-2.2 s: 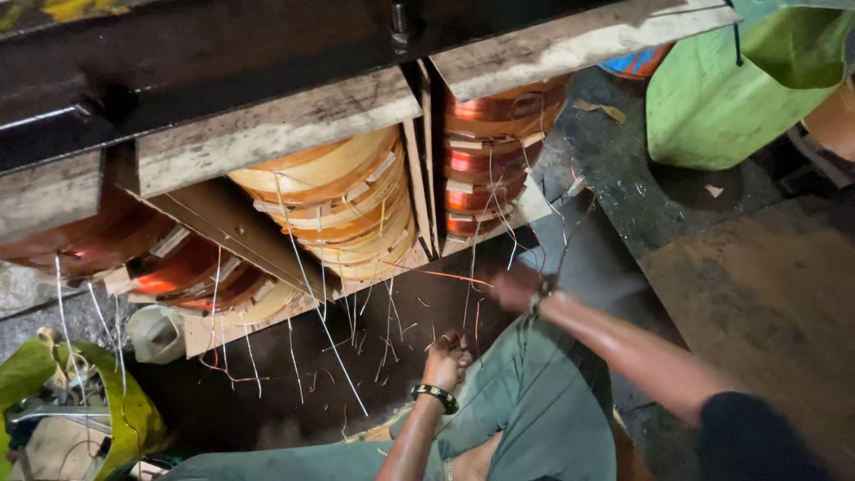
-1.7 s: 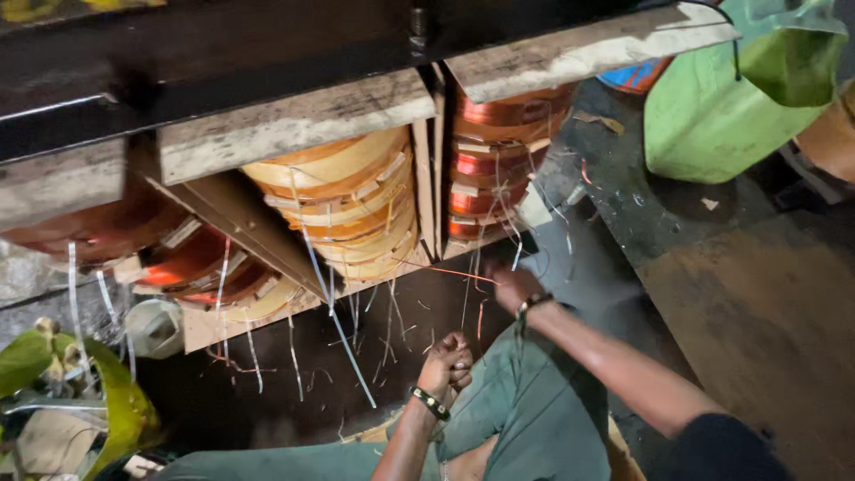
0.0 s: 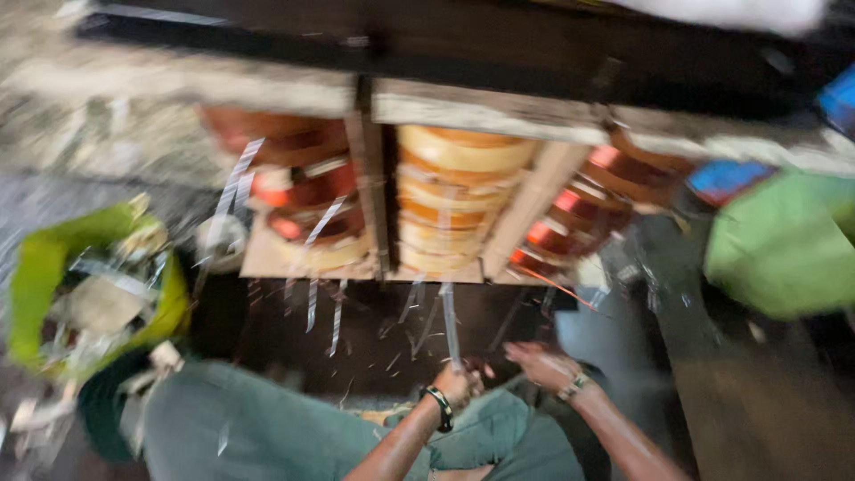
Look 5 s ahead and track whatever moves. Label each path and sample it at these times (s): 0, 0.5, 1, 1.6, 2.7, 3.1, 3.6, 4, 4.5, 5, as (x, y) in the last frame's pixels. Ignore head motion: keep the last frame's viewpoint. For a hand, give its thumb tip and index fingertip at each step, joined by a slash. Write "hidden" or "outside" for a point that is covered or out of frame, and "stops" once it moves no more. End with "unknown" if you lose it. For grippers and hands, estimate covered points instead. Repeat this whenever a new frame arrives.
dark green tub of board strips: (118, 401) (118, 401) outside outside stops
square tan board piece: (104, 305) (104, 305) (104, 305) (104, 305) (104, 305) (104, 305) (140, 344) outside outside outside
thin dark-handled knife: hidden hidden hidden hidden (26, 300) (90, 320) (406, 314) (380, 324) (336, 341) hidden
left hand: (478, 373)/(486, 371) (219, 413)/(222, 408) outside (105, 313)/(105, 314) (71, 322)/(53, 323) (146, 361)/(125, 357) (124, 326)/(119, 319) outside (214, 310)/(215, 313) (143, 334)/(104, 326)

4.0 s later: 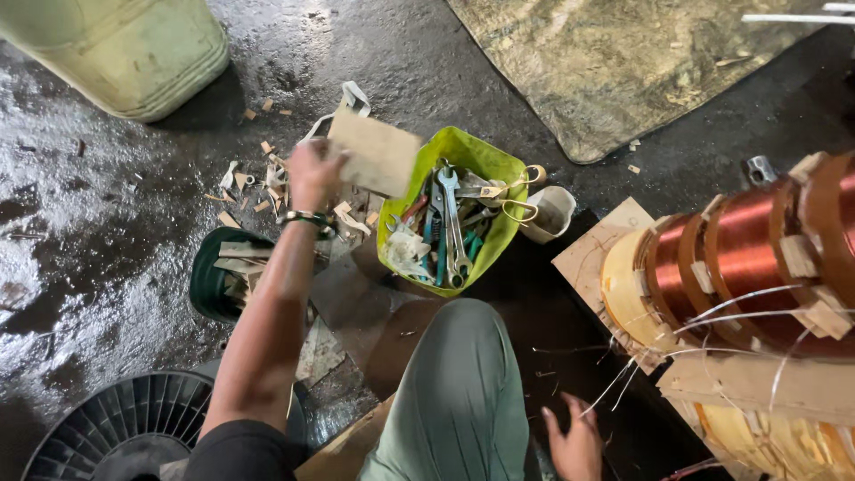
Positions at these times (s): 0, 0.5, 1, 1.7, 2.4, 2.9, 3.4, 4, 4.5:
square tan board piece: (374, 151) (284, 208) stops
teal-handled wire cutters: (473, 243) hidden hidden (560, 431) (551, 425) stops
brass-handled scissors: (505, 194) (505, 194) (505, 194) (505, 194) (505, 194) (505, 194) (505, 194) (539, 326) (567, 433)
red-handled needle-nose pliers: (415, 208) (415, 208) (415, 208) hidden hidden hidden (537, 463) outside hidden
left hand: (351, 154)/(334, 144) (489, 239)/(484, 240) (489, 245)/(478, 215) (422, 205)/(421, 212) (431, 194)/(428, 198) (404, 174)/(400, 177) (533, 364)/(532, 360) (473, 205)/(478, 195) (552, 386)/(556, 383)
right hand: (546, 409)/(567, 392) (517, 380)/(528, 359) (517, 379)/(540, 354) (558, 449)/(584, 419) (532, 455)/(542, 423) (529, 449)/(538, 426) (559, 438)/(554, 403) (546, 461)/(569, 434) (571, 441)/(580, 417)

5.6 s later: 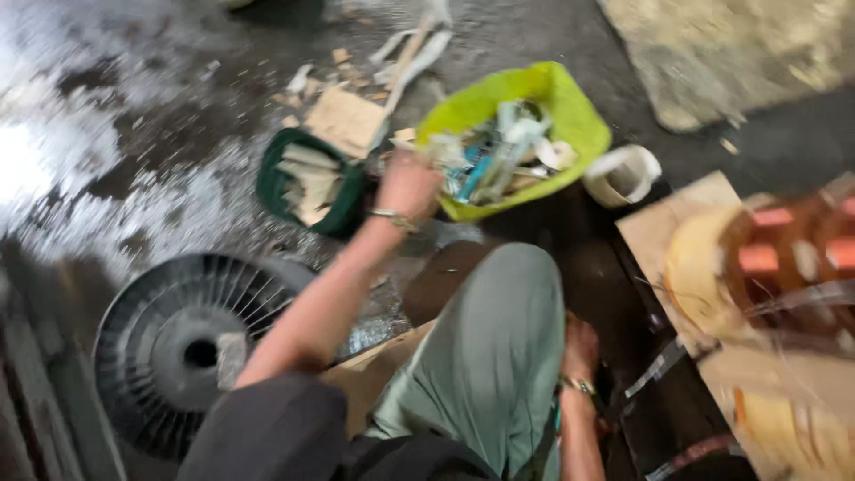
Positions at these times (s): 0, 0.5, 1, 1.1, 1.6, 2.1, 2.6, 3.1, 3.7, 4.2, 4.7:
dark green tub of board strips: (310, 183) (295, 171) (285, 181) stops
lime green tool container: (512, 140) (478, 107) stops
teal-handled wire cutters: (570, 368) (570, 368) (570, 368) (570, 368) (570, 368) (570, 368) (570, 368) (570, 351) (634, 362) (737, 320) (607, 389)
brass-handled scissors: hidden (558, 315) outside outside (660, 473) (655, 455) stops
small tan card with a hole: hidden (274, 140) (533, 336) (564, 409) (576, 344) (560, 319) stops
left hand: (429, 184)/(426, 184) (285, 162)/(282, 155) (526, 327)/(543, 324) (577, 397)/(579, 386) (588, 341)/(597, 325) (590, 356)/(604, 343) outside outside (771, 289)/(753, 287) (752, 318)/(752, 306) (630, 285)/(632, 262)
right hand: (570, 313)/(565, 316) (560, 338)/(565, 334) outside outside outside (551, 392)/(567, 387) (542, 396)/(577, 387) (544, 374)/(578, 366) (613, 376)/(605, 347) (700, 331)/(701, 318) (592, 395)/(582, 378)

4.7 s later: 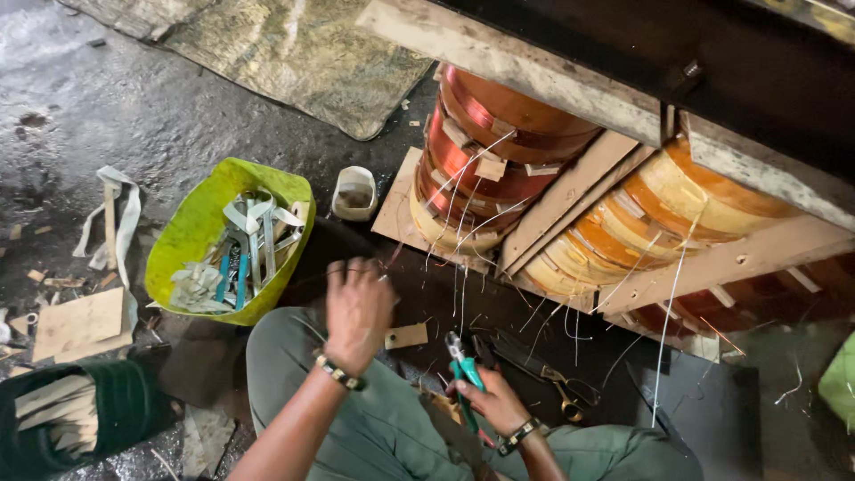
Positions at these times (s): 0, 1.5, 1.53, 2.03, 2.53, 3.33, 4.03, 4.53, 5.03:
teal-handled wire cutters: (462, 367) (476, 316) (478, 316) (502, 321) (528, 326) (745, 469) outside (847, 421) (813, 401)
left hand: (393, 294)/(385, 279) (446, 311)/(447, 303) (450, 314)/(447, 304) (462, 311)/(462, 309) (475, 315)/(473, 321) unknown
right hand: (458, 381)/(449, 373) (460, 336)/(454, 312) (460, 336)/(454, 315) (472, 336)/(465, 315) (481, 343)/(470, 327) (654, 466)/(654, 470) (749, 419)/(727, 400) (726, 408)/(707, 391) (709, 398)/(693, 385)

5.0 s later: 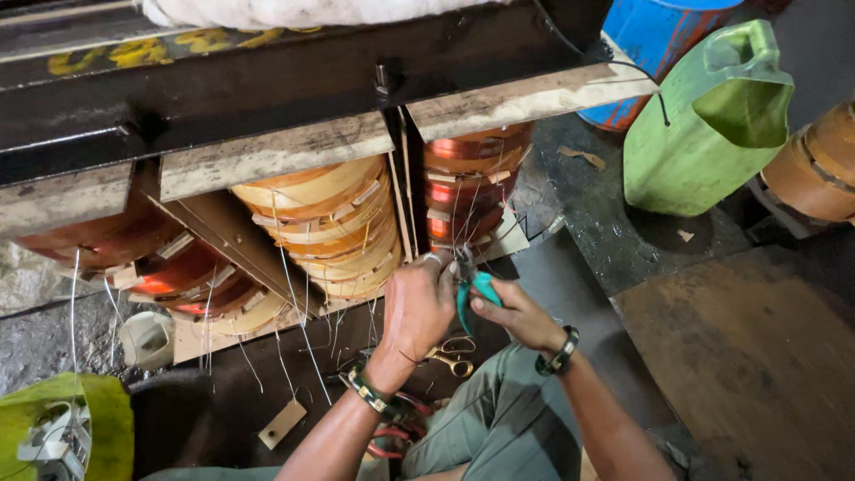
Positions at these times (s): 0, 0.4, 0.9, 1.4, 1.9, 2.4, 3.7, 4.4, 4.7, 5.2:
teal-handled wire cutters: (472, 279) (472, 279) (463, 288) (470, 283) (466, 294) (535, 337) (468, 324) (505, 299) (509, 299) (479, 315)
left hand: (450, 269)/(454, 264) (446, 269)/(449, 273) (443, 267)/(441, 265) (441, 268)/(438, 273) (446, 281)/(441, 281) (554, 396)/(562, 368) (441, 316)/(438, 313) (478, 291)/(481, 303) (464, 302)/(463, 302) (456, 322)/(450, 317)
right hand: (475, 305)/(470, 299) (472, 300)/(460, 295) (464, 306)/(460, 303) (469, 307)/(454, 294) (462, 317)/(452, 318) (526, 347)/(511, 333) (466, 334)/(465, 340) (482, 313)/(489, 302) (503, 308)/(500, 308) (481, 330)/(470, 316)

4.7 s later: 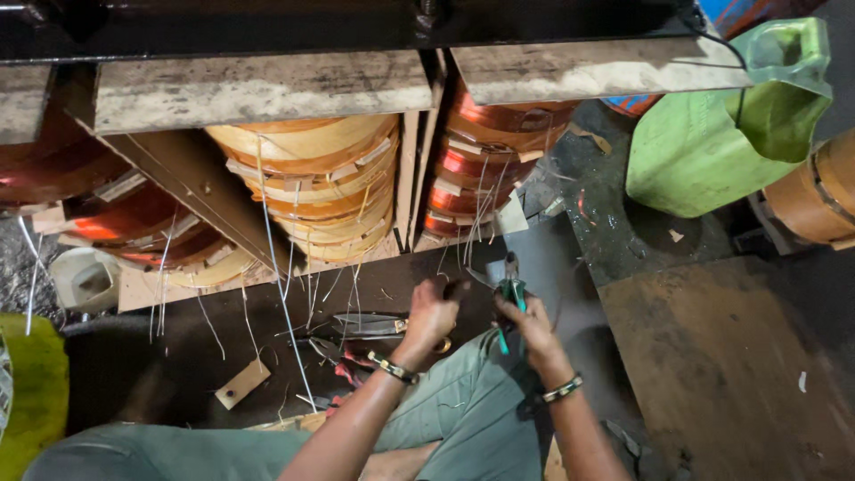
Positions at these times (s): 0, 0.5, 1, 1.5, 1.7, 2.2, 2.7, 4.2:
teal-handled wire cutters: (510, 290) (477, 304) (483, 299) (454, 346) (446, 354) (421, 376) (393, 401) (341, 444)
long white insulating sleeve: hidden hidden hidden hidden hidden hidden outside (264, 379)
left hand: (464, 288)/(462, 288) (453, 308)/(448, 302) (458, 308)/(452, 297) (334, 462)/(325, 456) outside outside outside outside
right hand: (503, 299)/(498, 298) (478, 319)/(467, 303) (482, 316)/(479, 312) (401, 406)/(404, 412) (323, 452)/(328, 452) outside (293, 418)/(289, 405) outside/(314, 449)

